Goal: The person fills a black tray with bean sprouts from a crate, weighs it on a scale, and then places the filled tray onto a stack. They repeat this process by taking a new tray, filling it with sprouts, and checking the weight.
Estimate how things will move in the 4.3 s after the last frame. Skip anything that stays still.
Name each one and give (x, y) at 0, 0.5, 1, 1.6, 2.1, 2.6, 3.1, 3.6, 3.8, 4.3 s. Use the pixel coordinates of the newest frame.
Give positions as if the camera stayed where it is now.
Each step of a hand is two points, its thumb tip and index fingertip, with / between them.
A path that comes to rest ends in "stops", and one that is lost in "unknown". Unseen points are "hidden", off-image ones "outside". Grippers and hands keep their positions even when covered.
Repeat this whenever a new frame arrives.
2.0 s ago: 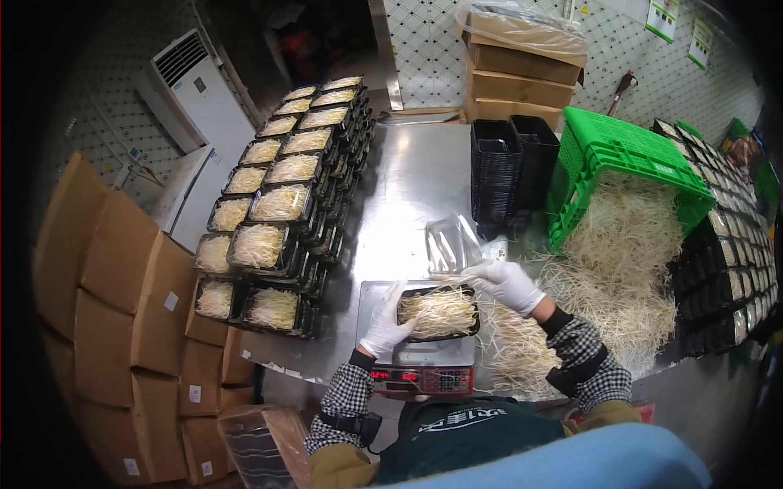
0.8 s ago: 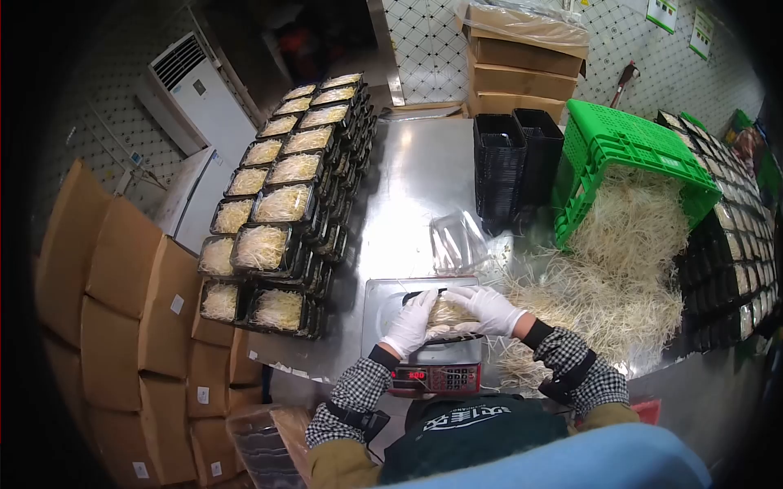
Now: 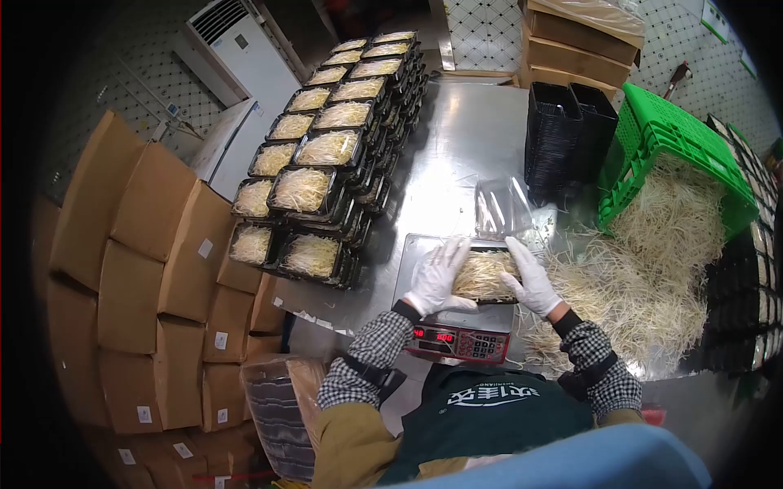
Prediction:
clear plastic lid: hidden hidden hidden hidden (507, 208) (542, 176) (433, 268) (486, 286) stops
left hand: (472, 304)/(464, 239) (484, 296)/(485, 256) (479, 296)/(474, 253) (481, 280)/(482, 268) (435, 301)/(433, 281) (424, 292)/(422, 279) (414, 271)/(415, 258) (451, 264)/(451, 256) (450, 266)/(449, 261) (447, 304)/(443, 304)
right hand: (502, 277)/(510, 241) (498, 289)/(487, 265) (573, 284)/(571, 261) (495, 301)/(492, 263) (527, 218)/(538, 217) (562, 192)/(559, 187) (458, 260)/(456, 250) (519, 265)/(522, 262) (517, 265)/(517, 266) (517, 286)/(532, 271)

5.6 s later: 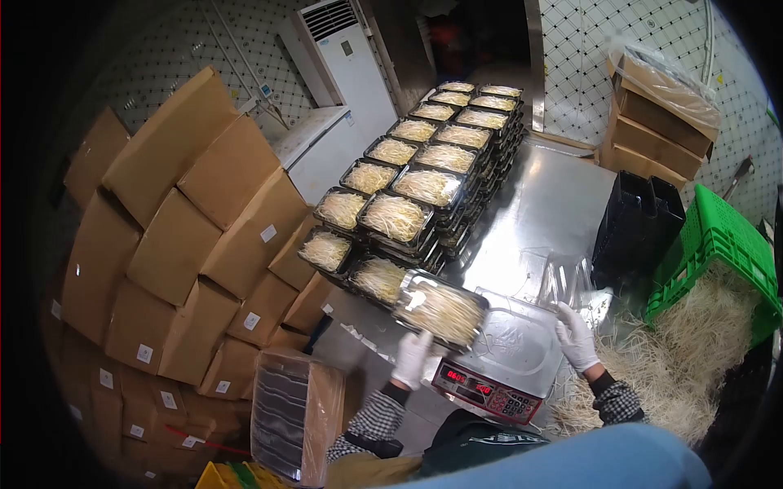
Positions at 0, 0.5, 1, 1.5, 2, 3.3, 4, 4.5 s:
black tray of bean sprouts: (440, 309) (372, 269) stops
clear plastic lid: (440, 308) (372, 268) stops
bunch of bean sprouts: hidden hidden hidden (659, 407) (672, 395) (609, 379) (609, 403) (614, 395)
left hand: (430, 332)/(436, 337) (354, 279)/(364, 284) (574, 401)/(593, 368) (640, 417)/(661, 376) (662, 380)/(675, 367) (592, 370)/(601, 351) (579, 418)/(606, 379) (586, 410)/(608, 368)
right hand: (558, 325)/(561, 305) (615, 377)/(628, 362) (585, 434)/(611, 400) (658, 434)/(684, 395) (685, 405)/(695, 381) (623, 386)/(634, 350) (609, 431)/(629, 384) (619, 415)/(638, 370)

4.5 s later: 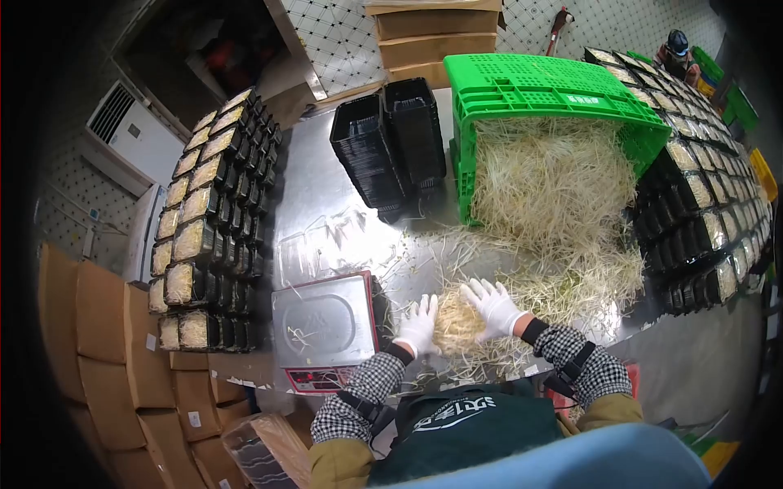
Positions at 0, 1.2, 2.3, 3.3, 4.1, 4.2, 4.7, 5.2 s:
black plastic tray: (358, 119) (358, 119) (358, 119) (318, 161) (327, 313) (340, 306) (348, 324) (335, 330)
bunch of bean sprouts: (456, 320) (502, 287) (430, 316) (501, 273) (429, 271) (411, 276) (353, 319) (339, 324)
left hand: (438, 348)/(434, 297) (438, 329)/(449, 308) (412, 297)/(409, 287) (307, 210)/(312, 201) (297, 326)/(286, 307) (303, 322)/(295, 298) (329, 346)/(318, 317) (328, 347)/(301, 301)
right hand: (480, 336)/(466, 285) (530, 291)/(518, 260) (447, 334)/(439, 287) (502, 288)/(497, 279) (450, 302)/(434, 274) (441, 312)/(410, 273) (345, 334)/(323, 312) (335, 346)/(304, 323)

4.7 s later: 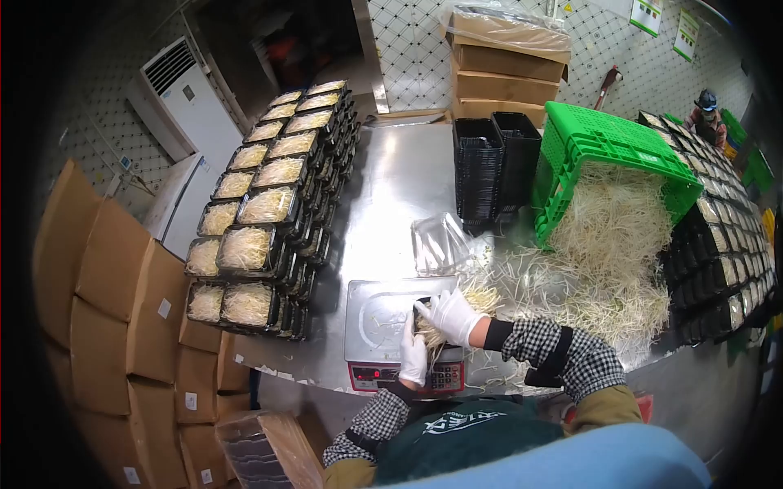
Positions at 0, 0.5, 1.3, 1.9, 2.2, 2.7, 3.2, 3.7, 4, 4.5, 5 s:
black plastic tray: (440, 320) (426, 325) (430, 325) (431, 327) (425, 331) stops
bunch of bean sprouts: (458, 313) (436, 318) (441, 324) (431, 325) (425, 332) (427, 328) (436, 325) (438, 326) (429, 328) (427, 333) (431, 334)
left hand: (420, 340)/(411, 310) (412, 343)/(398, 292) (429, 326)/(414, 299) (423, 322)/(400, 282) (435, 350)/(420, 303) (436, 346)/(410, 294) (435, 345)/(419, 300) (437, 345)/(422, 301) (392, 335)/(389, 308) (426, 331)/(418, 303) (421, 329)/(416, 306)
right hand: (445, 327)/(426, 304) (426, 341)/(402, 312) (472, 312)/(465, 298) (453, 313)/(454, 277) (437, 335)/(435, 306) (440, 329)/(431, 306) (492, 325)/(488, 299) (491, 320)/(490, 314) (523, 302)/(521, 278) (433, 330)/(435, 306) (439, 331)/(444, 309)

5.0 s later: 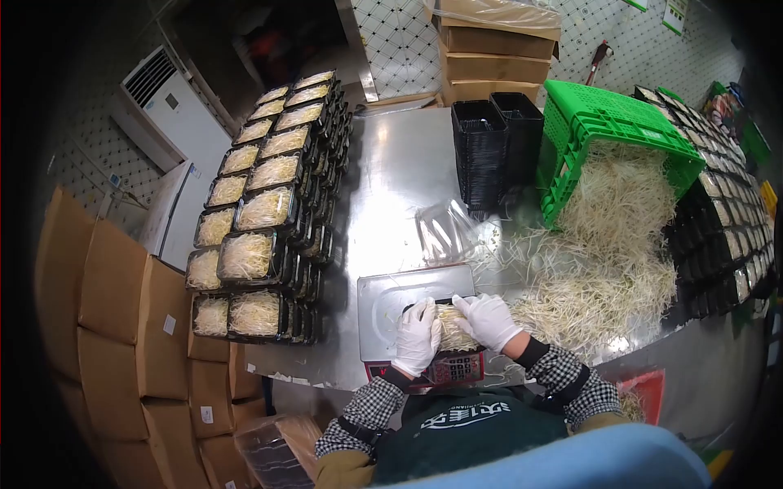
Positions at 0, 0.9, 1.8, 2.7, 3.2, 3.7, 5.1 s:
black plastic tray: (445, 326) (438, 315) (435, 315) (441, 323) (440, 325) (430, 323) (200, 313)
clear plastic lid: hidden (446, 220) (468, 207) (440, 321) (438, 324) (428, 322) (198, 312)
bunch of bean sprouts: (450, 328) (449, 313) (435, 315) (441, 324) (440, 326) (430, 323) (200, 313)
left hand: (439, 323)/(432, 300) (451, 327)/(429, 295) (367, 321)/(354, 302) (402, 312)/(399, 306) (407, 340)/(401, 342) (400, 348)/(414, 350) (193, 330)/(200, 333)
right hand: (457, 324)/(461, 301) (466, 307)/(466, 273) (484, 205)/(485, 201) (460, 289)/(462, 287) (467, 312)/(471, 292) (455, 304)/(461, 266) (457, 312)/(453, 297)

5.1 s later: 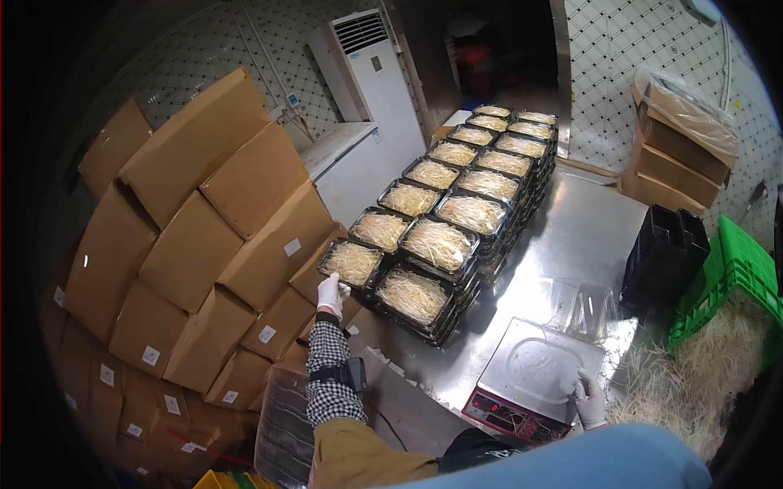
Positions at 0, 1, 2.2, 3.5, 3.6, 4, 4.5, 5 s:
bunch of bean sprouts: hidden hidden (705, 331) (716, 358) (713, 363) (654, 392) (661, 385) (652, 384)
left hand: (334, 271)/(339, 277) (441, 309)/(430, 289) (694, 356)/(683, 343) (699, 391)/(701, 379) (700, 392)/(698, 377) (628, 398)/(614, 392) (647, 399)/(630, 392) (632, 396)/(619, 385)
right hand: (578, 385)/(582, 371) (611, 449)/(650, 430) (713, 337)/(728, 305) (727, 378)/(741, 345) (721, 387)/(736, 352) (671, 403)/(686, 376) (670, 395)/(682, 377) (662, 396)/(676, 378)

